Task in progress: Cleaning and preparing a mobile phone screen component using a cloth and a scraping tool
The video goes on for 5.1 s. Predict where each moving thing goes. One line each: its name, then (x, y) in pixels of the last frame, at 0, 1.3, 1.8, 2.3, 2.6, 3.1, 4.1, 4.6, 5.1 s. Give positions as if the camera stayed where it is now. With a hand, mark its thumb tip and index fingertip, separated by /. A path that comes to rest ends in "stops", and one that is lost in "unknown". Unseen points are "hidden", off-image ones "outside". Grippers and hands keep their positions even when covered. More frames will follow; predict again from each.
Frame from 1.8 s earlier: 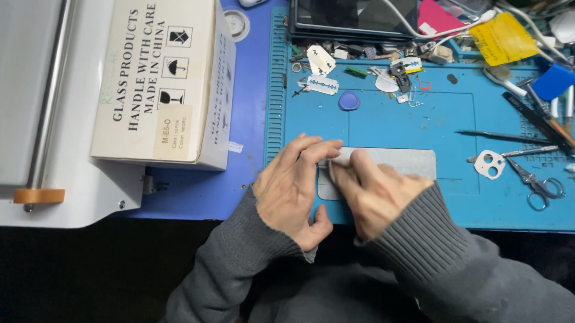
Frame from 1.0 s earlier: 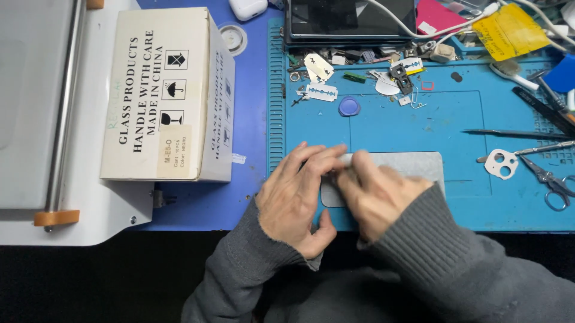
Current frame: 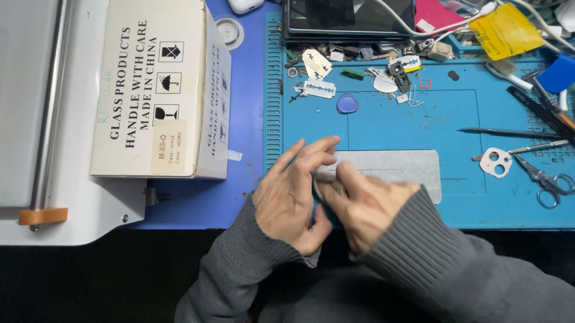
gray cleaning cloth: (326, 179) (336, 170) (337, 170) (341, 195) (349, 186) (346, 202) (357, 163) (356, 160) (367, 155)
left hand: (310, 215)/(331, 162) (295, 196)/(318, 161) (292, 190)/(317, 157) (295, 192)/(319, 161) (294, 192)/(319, 161) (304, 199)/(321, 155) (300, 194)/(317, 157) (303, 197)/(325, 153) (348, 201)/(329, 143)
right hand: (347, 204)/(333, 179) (353, 197)/(332, 170) (362, 193)/(335, 171) (361, 216)/(333, 191) (361, 210)/(334, 187) (357, 220)/(338, 199) (363, 191)/(348, 164) (361, 190)/(344, 160) (366, 187)/(351, 161)

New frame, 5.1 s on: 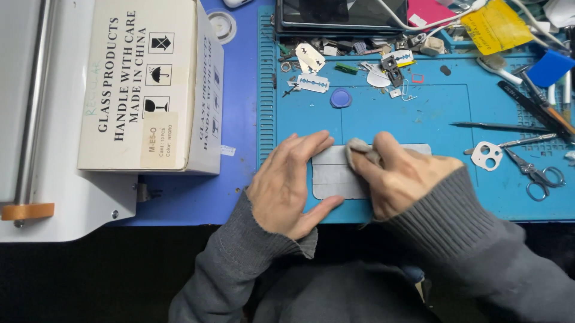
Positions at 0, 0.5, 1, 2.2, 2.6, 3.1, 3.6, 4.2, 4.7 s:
gray cleaning cloth: (361, 150) (377, 145) (377, 148) (383, 147) (376, 174) (386, 147) (403, 148) (400, 161) (420, 146)
right hand: (360, 181)/(345, 155) (380, 176)/(362, 150) (385, 182)/(367, 151) (385, 180)/(374, 151) (389, 195)/(371, 167) (386, 186)/(374, 152) (402, 186)/(386, 155) (405, 197)/(388, 157) (416, 181)/(405, 151)

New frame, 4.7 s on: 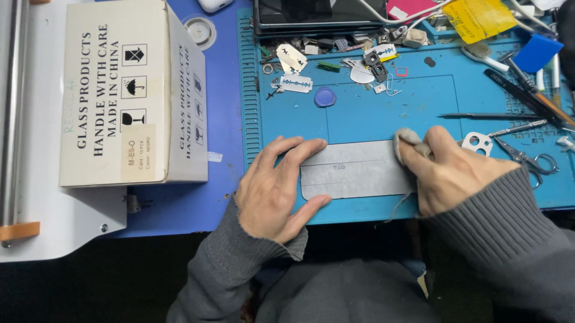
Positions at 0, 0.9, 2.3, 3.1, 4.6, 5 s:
gray cleaning cloth: (411, 143) (404, 166) (332, 159) (419, 149) (323, 204) (333, 198)
left hand: (333, 195)/(319, 145) (333, 196)/(319, 145) (333, 196)/(311, 134) (334, 196)/(310, 136) (313, 188)/(318, 145) (309, 185)/(326, 156)
right hand: (409, 177)/(397, 148) (405, 187)/(393, 163) (350, 187)/(330, 157) (428, 179)/(413, 157) (352, 233)/(320, 202) (347, 220)/(321, 197)

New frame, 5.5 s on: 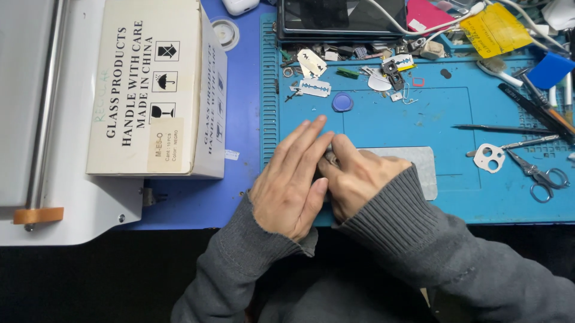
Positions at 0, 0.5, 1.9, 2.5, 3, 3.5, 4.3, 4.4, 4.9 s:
gray cleaning cloth: (330, 156) (330, 177) (537, 108) (521, 137) (521, 137) (521, 137) hidden hidden hidden
phone screen panel with flex cable: (376, 174) (376, 174) (376, 174) (396, 199) (371, 195) (297, 212) outside outside (17, 66)
left hand: (323, 179)/(330, 133) (320, 213)/(333, 141) (345, 200)/(335, 142) (348, 212)/(357, 185) (383, 232)/(381, 247) (276, 293)/(290, 201) (7, 166)/outside (20, 113)/outside (68, 95)/outside
right hand: (332, 171)/(327, 161) (340, 201)/(318, 173) (490, 152)/(527, 123) (437, 190)/(447, 188) (382, 273)/(383, 258) (355, 191)/(337, 182) (284, 223)/(261, 197) (323, 195)/(310, 188) (329, 182)/(321, 183)

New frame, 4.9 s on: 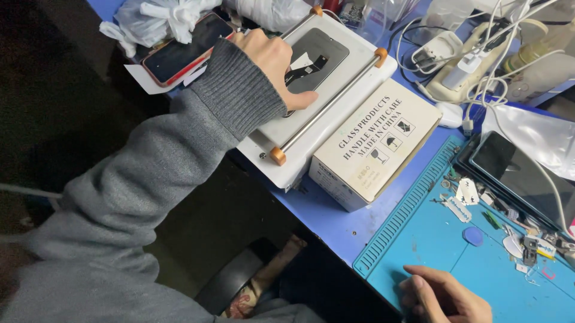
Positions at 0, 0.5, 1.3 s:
phone screen panel with flex cable: (307, 68) (305, 81) (305, 81)
left hand: (316, 98)/(276, 73) (343, 61)/(347, 22) unknown

